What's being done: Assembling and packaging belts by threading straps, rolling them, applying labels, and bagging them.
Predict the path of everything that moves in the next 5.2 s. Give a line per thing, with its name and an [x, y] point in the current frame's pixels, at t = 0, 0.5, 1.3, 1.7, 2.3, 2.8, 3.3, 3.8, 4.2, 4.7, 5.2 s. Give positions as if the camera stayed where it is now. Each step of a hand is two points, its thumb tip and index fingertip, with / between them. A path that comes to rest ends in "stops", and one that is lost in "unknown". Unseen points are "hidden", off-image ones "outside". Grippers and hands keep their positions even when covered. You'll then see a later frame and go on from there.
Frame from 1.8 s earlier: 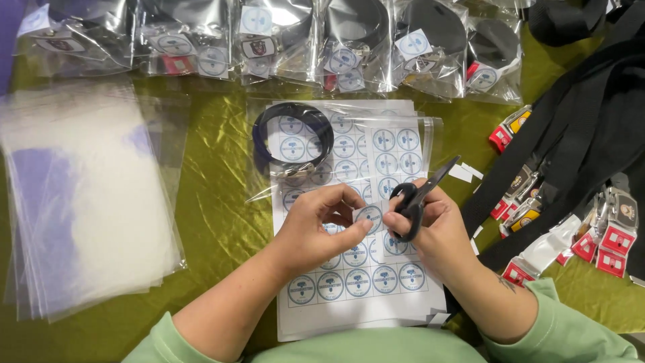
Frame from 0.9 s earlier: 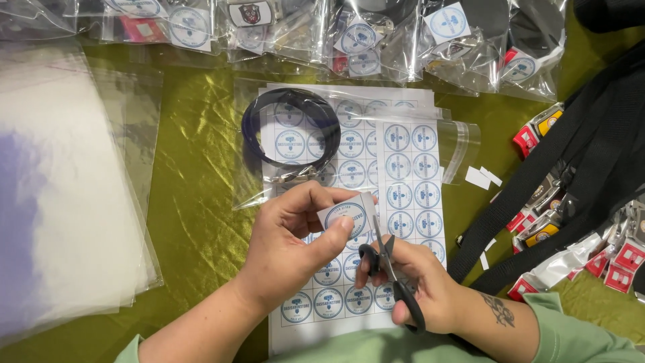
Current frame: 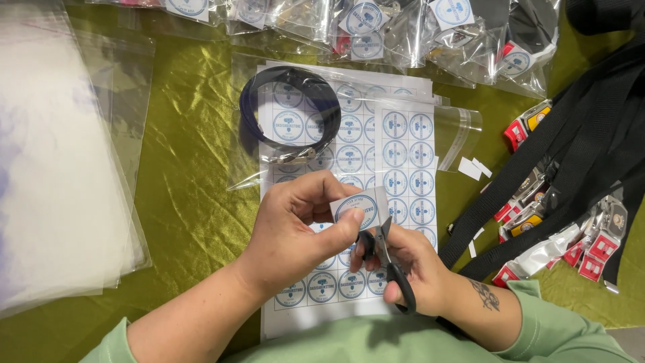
black-handled scissors: [385, 257] [386, 257] [379, 247] [375, 244] [371, 243] [373, 244] [377, 244] [374, 243] stops
left hand: [363, 214]/[339, 224] [364, 217]/[339, 225] [362, 214]/[341, 220] [370, 212]/[361, 205] [369, 205]/[354, 210] [370, 209]/[355, 214] [371, 214]/[355, 216] [374, 211]/[355, 217] [374, 210]/[359, 216] [374, 210]/[357, 215] [365, 204]/[350, 205]
right hand: [393, 293]/[357, 252] [394, 293]/[358, 252] [378, 277]/[374, 263] [373, 275]/[377, 263] [367, 274]/[378, 261] [368, 274]/[379, 262] [375, 274]/[381, 259] [368, 270]/[376, 259] stops

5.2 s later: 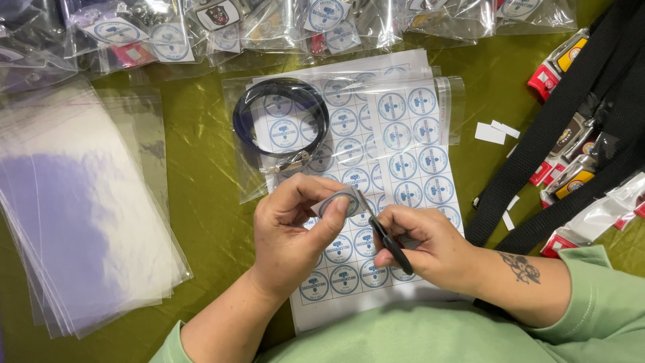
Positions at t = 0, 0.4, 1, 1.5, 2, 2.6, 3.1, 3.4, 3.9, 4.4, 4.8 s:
black-handled scissors: [381, 230] [543, 102] [466, 131] [460, 131] stops
small paper label with blue logo: [339, 205] [363, 223] [354, 200] [375, 196] [387, 212] [398, 211] [459, 109] [437, 141] [400, 190] [370, 205] [375, 210]
clear bag with rolled black belt: [305, 123] [305, 123] [305, 123] [305, 123] [305, 123] [305, 123] [305, 119] [314, 129] [363, 161] stops
left hand: [345, 202]/[332, 206] [372, 225]/[367, 229] [358, 203]/[351, 206] [355, 199]/[369, 190] [374, 220]/[373, 213] [371, 222]/[373, 223] [230, 127]/[210, 94] [252, 138]/[246, 111] [317, 238]/[317, 146] stops
right hand: [373, 260]/[384, 249] [530, 116]/[523, 107] [465, 143]/[485, 150] [392, 214]/[392, 198] [400, 202]/[399, 205] [394, 214]/[396, 204] [473, 109]/[457, 102] [453, 144]/[436, 133] [413, 192]/[396, 178] [396, 207]/[371, 198] [392, 202]/[377, 196]

